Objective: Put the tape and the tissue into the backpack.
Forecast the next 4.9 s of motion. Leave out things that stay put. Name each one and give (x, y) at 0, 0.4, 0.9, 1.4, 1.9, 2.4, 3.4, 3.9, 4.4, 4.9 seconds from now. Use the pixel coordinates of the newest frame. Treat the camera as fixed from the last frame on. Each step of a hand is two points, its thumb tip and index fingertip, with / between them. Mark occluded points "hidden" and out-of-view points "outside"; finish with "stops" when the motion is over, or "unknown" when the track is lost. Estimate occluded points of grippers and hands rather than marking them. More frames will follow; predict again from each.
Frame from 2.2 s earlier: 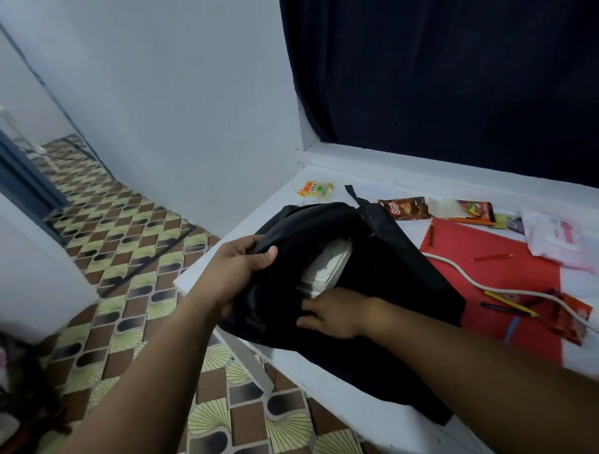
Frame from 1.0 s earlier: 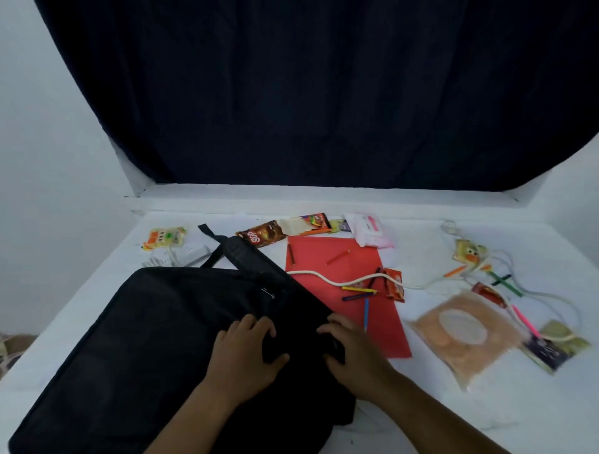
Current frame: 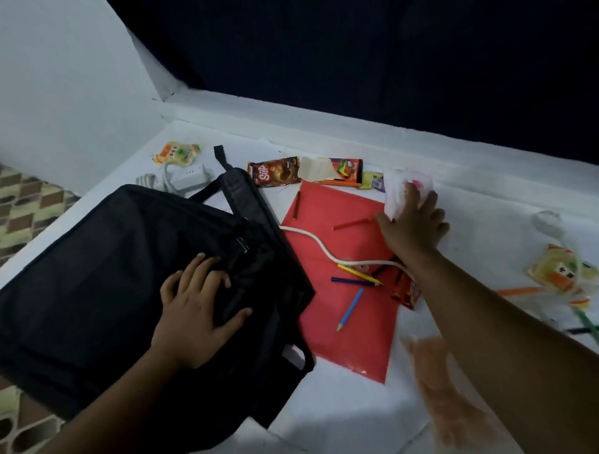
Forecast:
black backpack: (154, 314) (150, 314) (164, 313) (166, 312) (161, 318) (158, 315) (144, 315) (143, 315) (147, 318) (137, 319)
pink and white tissue pack: (407, 192) (384, 186) (210, 263) (193, 275) (127, 305) (121, 266) (107, 246) (110, 248) (115, 252) hidden
left hand: (248, 310)/(229, 291) (255, 326)/(227, 289) (99, 239)/(76, 229) (180, 320)/(137, 253) (53, 242)/(64, 220) (45, 234)/(57, 221) (17, 208)/(33, 196) (23, 218)/(40, 203) (34, 228)/(40, 213) (34, 227)/(37, 216)
right hand: (379, 214)/(411, 186) (389, 203)/(398, 180) (241, 289)/(235, 248) (219, 298)/(216, 261) (181, 331)/(147, 291) (148, 285)/(145, 255) (109, 290)/(116, 244) (104, 273)/(136, 245) (111, 273)/(138, 251) (194, 256)/(195, 243)

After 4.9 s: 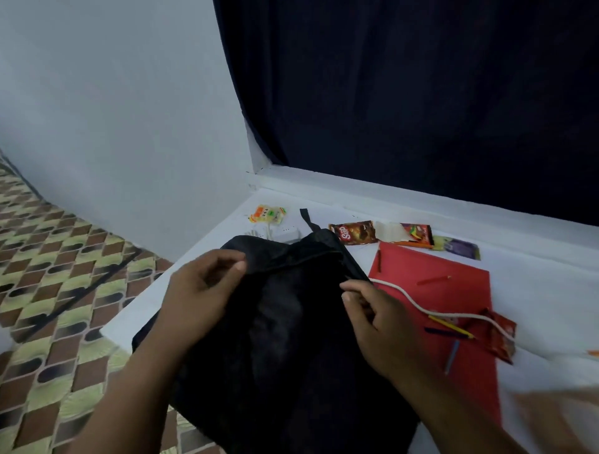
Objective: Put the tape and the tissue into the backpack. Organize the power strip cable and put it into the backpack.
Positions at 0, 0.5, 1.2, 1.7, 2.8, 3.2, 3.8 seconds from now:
black backpack: (285, 346) (270, 343) (286, 315) stops
white power strip with cable: (276, 235) (276, 235) (266, 231) (269, 209) (238, 192) (276, 215) (283, 209)
left hand: (243, 264)/(245, 256) (226, 266)/(232, 267) (252, 231)/(242, 231) (257, 211)/(252, 195) (223, 221)/(225, 184) (264, 250)/(261, 204) (267, 244)/(263, 193)
right hand: (346, 293)/(338, 284) (305, 269)/(305, 254) (277, 232)/(281, 216) (284, 221)/(288, 198) (230, 208)/(251, 196) (277, 226)/(303, 203) (256, 223)/(279, 213)

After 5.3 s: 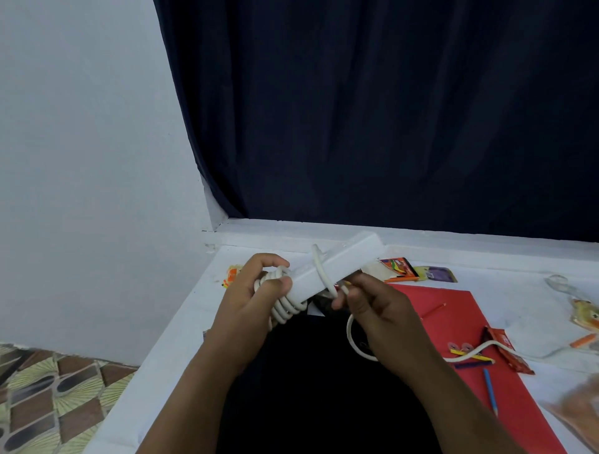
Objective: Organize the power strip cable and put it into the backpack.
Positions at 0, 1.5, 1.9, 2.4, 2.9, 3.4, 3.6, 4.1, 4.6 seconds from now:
white power strip with cable: (318, 276) (333, 284) (331, 283) (319, 258) (285, 257) (318, 300) (320, 299) (320, 308) (326, 300)
left hand: (284, 283)/(292, 269) (300, 300)/(313, 276) (313, 273)/(320, 273) (295, 267)/(300, 267) (281, 265)/(268, 255) (327, 320)/(307, 282) (333, 322)/(307, 280) (315, 331)/(300, 297) (322, 328)/(314, 269)
right hand: (346, 281)/(332, 296) (334, 309)/(328, 290) (333, 305)/(324, 296) (339, 323)/(344, 329) (347, 303)/(337, 302) (329, 272)/(323, 268) (315, 275)/(310, 272) (370, 288)/(366, 278) (378, 308)/(360, 313)

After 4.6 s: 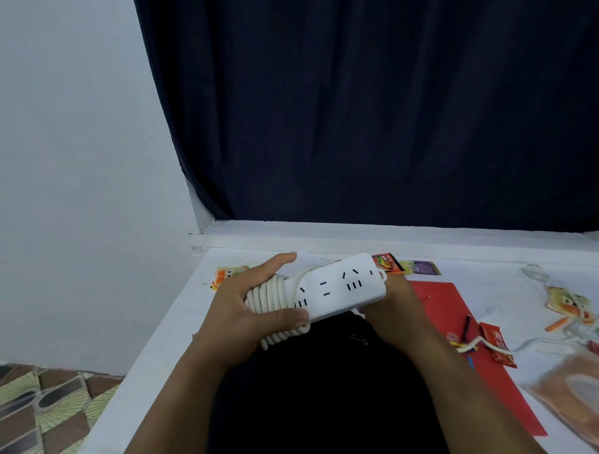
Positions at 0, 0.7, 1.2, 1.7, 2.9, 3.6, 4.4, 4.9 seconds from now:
white power strip with cable: (314, 295) (292, 267) (297, 270) (309, 294) (320, 293) (311, 280) (353, 290) (380, 291)
left hand: (310, 321)/(301, 265) (292, 286)/(277, 263) (308, 290)/(279, 259) (330, 322)/(304, 281) (315, 320)/(308, 289) (307, 292)/(302, 267) (354, 304)/(348, 284) (392, 304)/(380, 290)
right hand: (365, 302)/(347, 307) (344, 304)/(337, 301) (339, 303)/(321, 300) (323, 284)/(308, 283) (364, 273)/(351, 266) (309, 312)/(314, 303) (365, 311)/(362, 305) (443, 334)/(425, 325)

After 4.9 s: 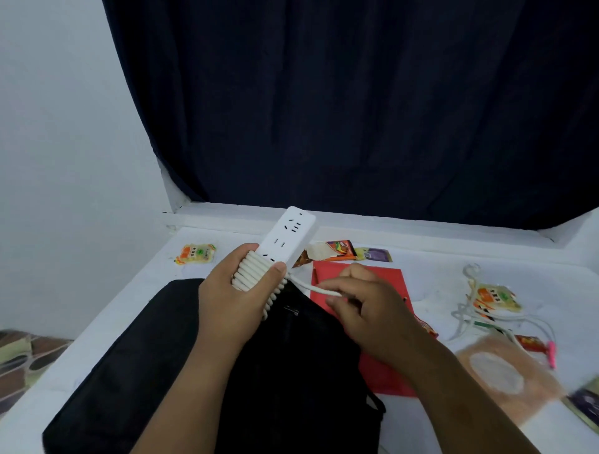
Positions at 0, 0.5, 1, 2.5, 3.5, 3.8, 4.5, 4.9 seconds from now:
white power strip with cable: (275, 255) (279, 271) (244, 257) (192, 242) (204, 241) (196, 234) (199, 245) (199, 247)
left hand: (281, 265)/(271, 253) (295, 289)/(281, 256) (260, 271)/(253, 253) (180, 250)/(188, 229) (195, 240)/(207, 234) (185, 233)/(191, 229) (202, 260)/(207, 235) (212, 262)/(206, 247)
right hand: (328, 295)/(314, 287) (315, 269)/(296, 269) (257, 245)/(245, 240) (194, 261)/(211, 257) (216, 266)/(210, 249) (252, 269)/(249, 270) (222, 250)/(211, 252) (215, 239)/(205, 229)

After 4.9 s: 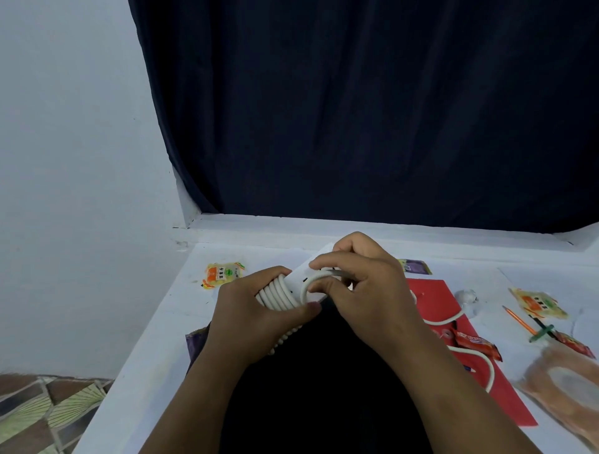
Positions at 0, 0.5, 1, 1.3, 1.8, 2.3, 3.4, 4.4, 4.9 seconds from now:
white power strip with cable: (299, 287) (295, 298) (310, 308) (297, 295) (275, 269) (294, 282) (280, 306) (273, 283) (253, 274)
left hand: (320, 306)/(304, 285) (309, 316)/(295, 295) (312, 330)/(310, 272) (298, 309)/(294, 271) (285, 273)/(266, 255) (305, 285)/(296, 265) (295, 321)/(287, 295) (281, 288)/(271, 259) (260, 274)/(245, 255)
right hand: (318, 277)/(310, 267) (342, 278)/(345, 272) (342, 292)/(332, 285) (321, 302)/(308, 304) (342, 296)/(329, 287) (336, 283)/(312, 289) (343, 284)/(339, 280) (318, 312)/(307, 297) (328, 314)/(327, 317)

